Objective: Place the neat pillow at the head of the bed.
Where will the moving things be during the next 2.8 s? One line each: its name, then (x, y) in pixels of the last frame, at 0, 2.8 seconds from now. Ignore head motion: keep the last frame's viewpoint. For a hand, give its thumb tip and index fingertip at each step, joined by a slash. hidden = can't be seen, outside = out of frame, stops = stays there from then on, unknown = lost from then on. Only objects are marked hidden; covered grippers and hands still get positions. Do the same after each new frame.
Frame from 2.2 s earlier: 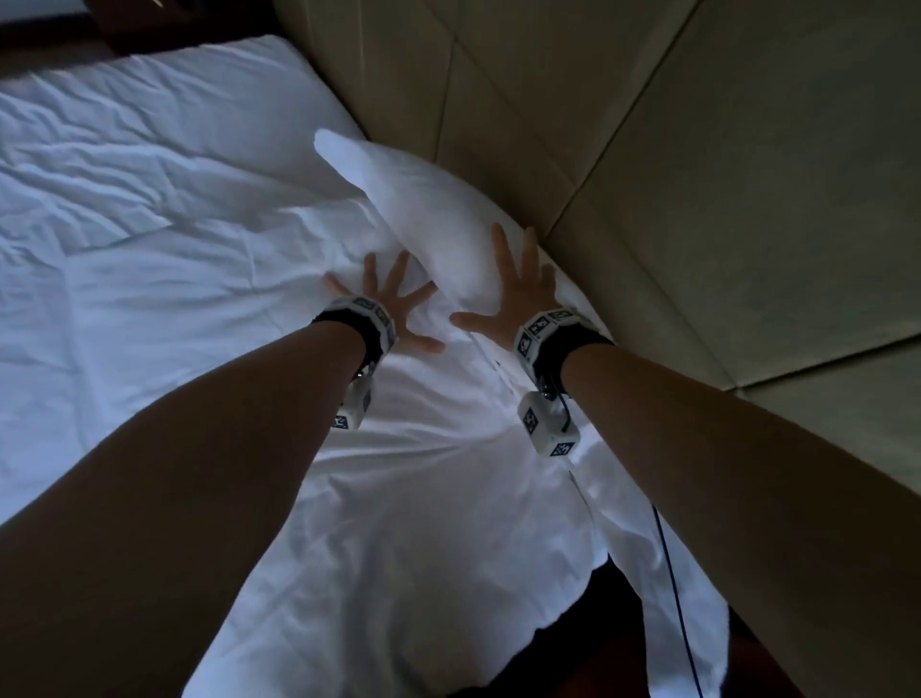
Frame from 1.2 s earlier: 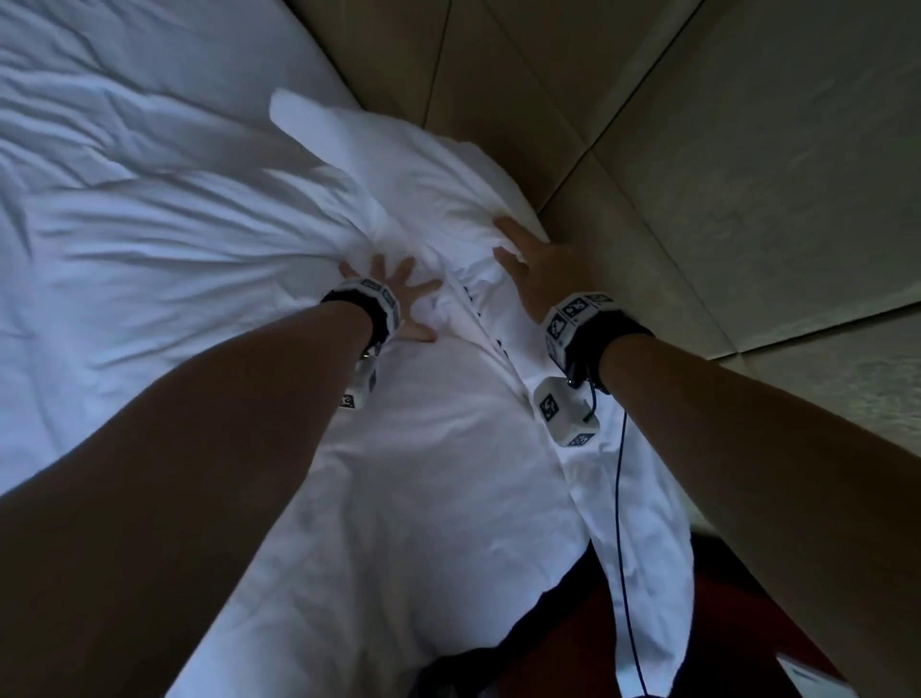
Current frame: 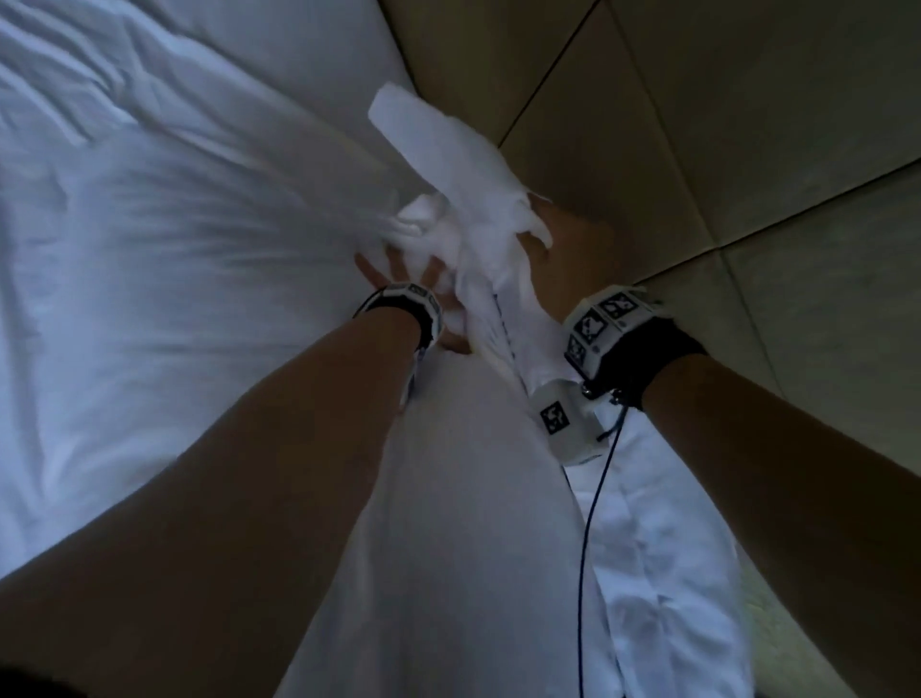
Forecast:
white pillow: (561, 367) (639, 585)
white pillow: (389, 417) (364, 536)
left hand: (430, 345)/(441, 294) outside/(569, 588)
right hand: (530, 222)/(534, 196) outside/(688, 654)

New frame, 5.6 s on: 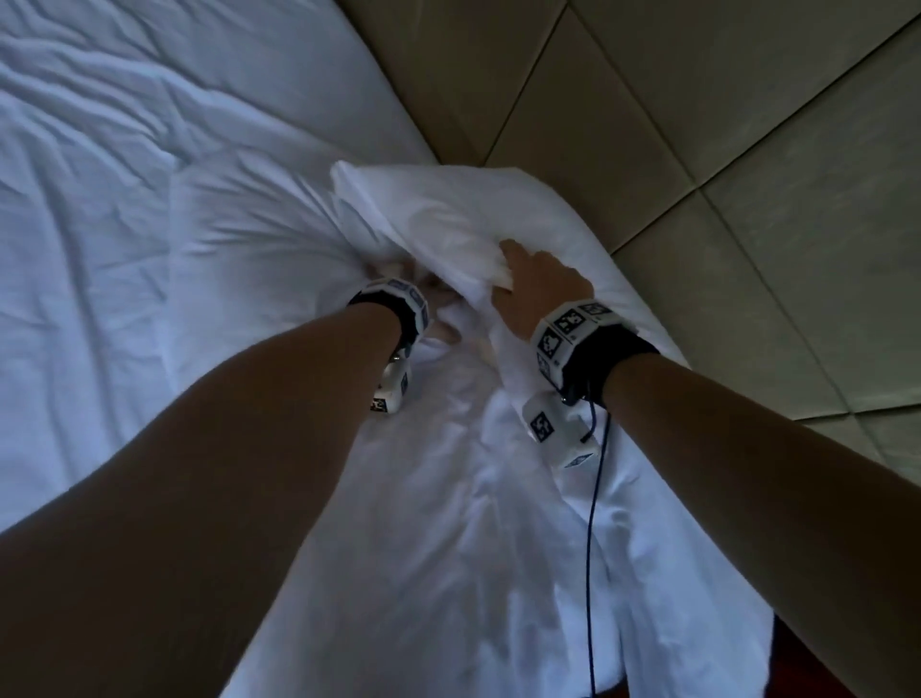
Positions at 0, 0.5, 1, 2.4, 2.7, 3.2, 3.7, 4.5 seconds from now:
white pillow: (583, 345) (550, 330) (587, 357) (648, 427) (695, 493) (662, 478) (702, 521) (662, 446)
white pillow: (396, 417) (390, 410) (392, 409) (392, 449) (412, 541) (384, 497) (404, 481) (384, 488)
left hand: (451, 353)/(442, 303) (456, 330)/(447, 261) (472, 336)/(454, 281) (564, 580)/(556, 499) (469, 626)/(423, 544) (390, 666)/(361, 636) (481, 578)/(501, 609) (310, 514)/(232, 525)
right hand: (493, 285)/(506, 240) (459, 226)/(459, 196) (466, 260)/(480, 208) (620, 555)/(664, 459) (603, 668)/(682, 544) (674, 615)/(646, 550) (662, 637)/(632, 571) (554, 513)/(639, 417)

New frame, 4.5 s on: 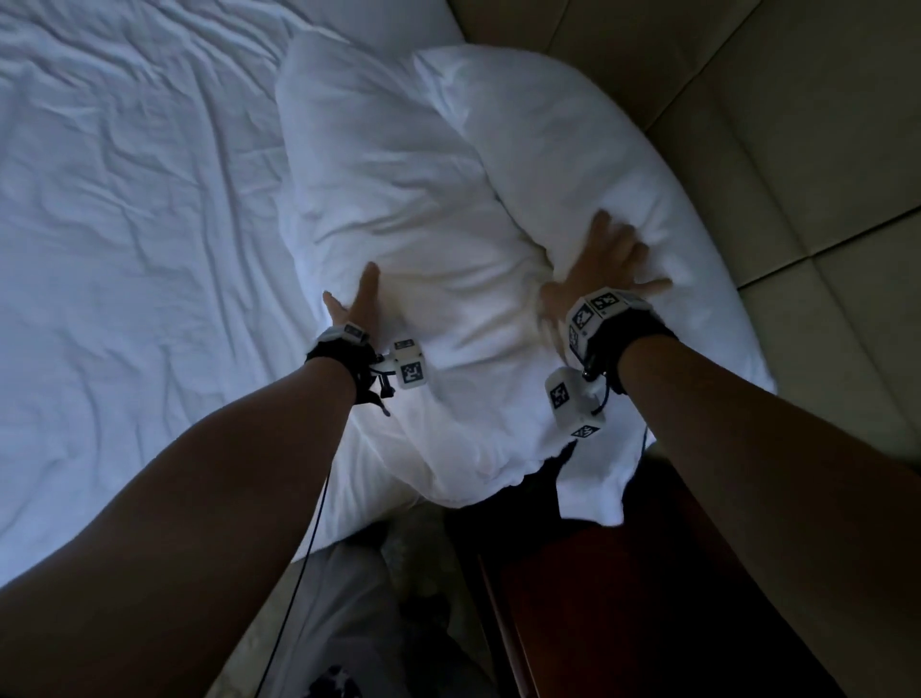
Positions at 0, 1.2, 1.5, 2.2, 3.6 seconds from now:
white pillow: (619, 230) (581, 220) (584, 211) (606, 198) (586, 190)
white pillow: (424, 273) (427, 250) (414, 246) (471, 230) (459, 245)
left hand: (377, 258)/(325, 294) (419, 247)/(354, 269) (414, 245)/(358, 197) (506, 196)/(477, 183) (483, 197)/(458, 187)
right hand: (539, 284)/(605, 213) (505, 240)/(502, 191) (497, 233)/(498, 156) (541, 180)/(526, 124) (515, 151)/(501, 138)

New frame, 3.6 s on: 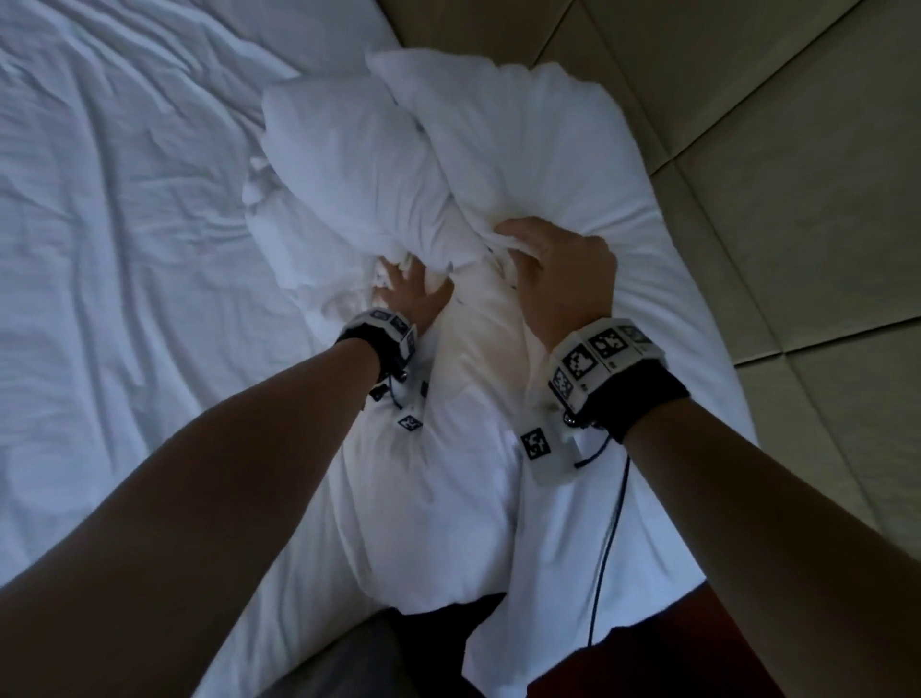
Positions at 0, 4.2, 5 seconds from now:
white pillow: (597, 295) (542, 291) (645, 345)
white pillow: (424, 324) (405, 405) (445, 373)
left hand: (459, 275)/(422, 253) (362, 279)/(353, 291) (478, 441)/(472, 452)
right hand: (514, 242)/(495, 223) (409, 246)/(411, 155) (658, 400)/(628, 375)

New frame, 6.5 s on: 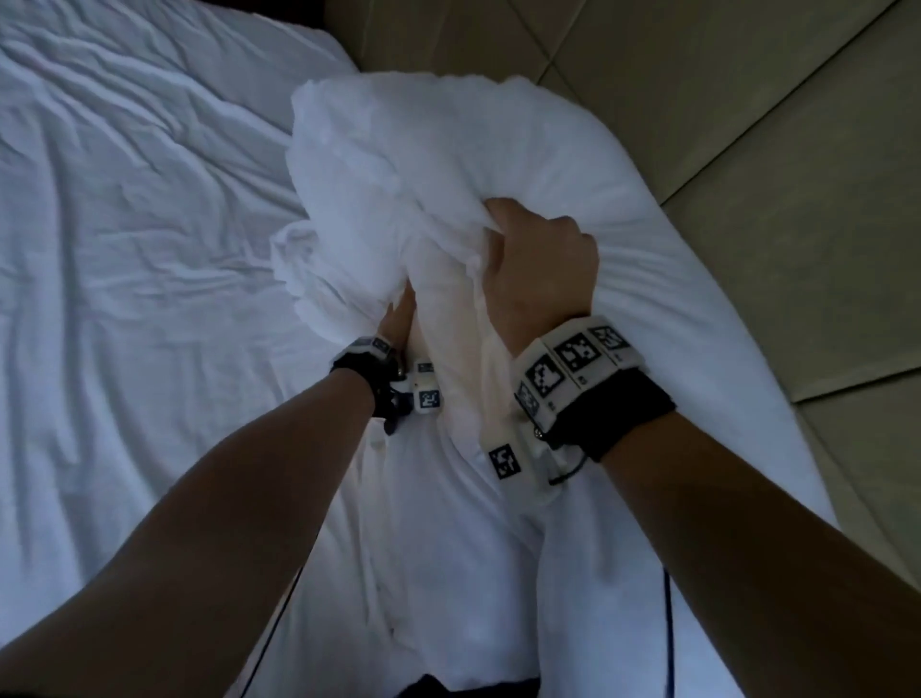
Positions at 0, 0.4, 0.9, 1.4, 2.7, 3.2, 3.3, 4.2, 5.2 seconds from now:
white pillow: (604, 317) (569, 337) (585, 361) (607, 345) (493, 319) (454, 308) (454, 313) (569, 390) (576, 389)
white pillow: (424, 374) (401, 447) (407, 475) stops
left hand: (414, 279)/(415, 297) (378, 297)/(370, 328) (402, 239)/(389, 240) (618, 194)/(548, 151) (469, 192)/(421, 170) (432, 200)/(374, 175) (432, 200)/(372, 178) (651, 401)/(571, 312) (633, 422)/(565, 323)
right hand: (501, 218)/(489, 198) (448, 291)/(458, 237) (553, 318)/(559, 266) (628, 266)/(646, 225) (479, 196)/(494, 160) (445, 220)/(449, 189) (442, 225)/(447, 192) (620, 420)/(629, 353) (659, 481)/(675, 454)

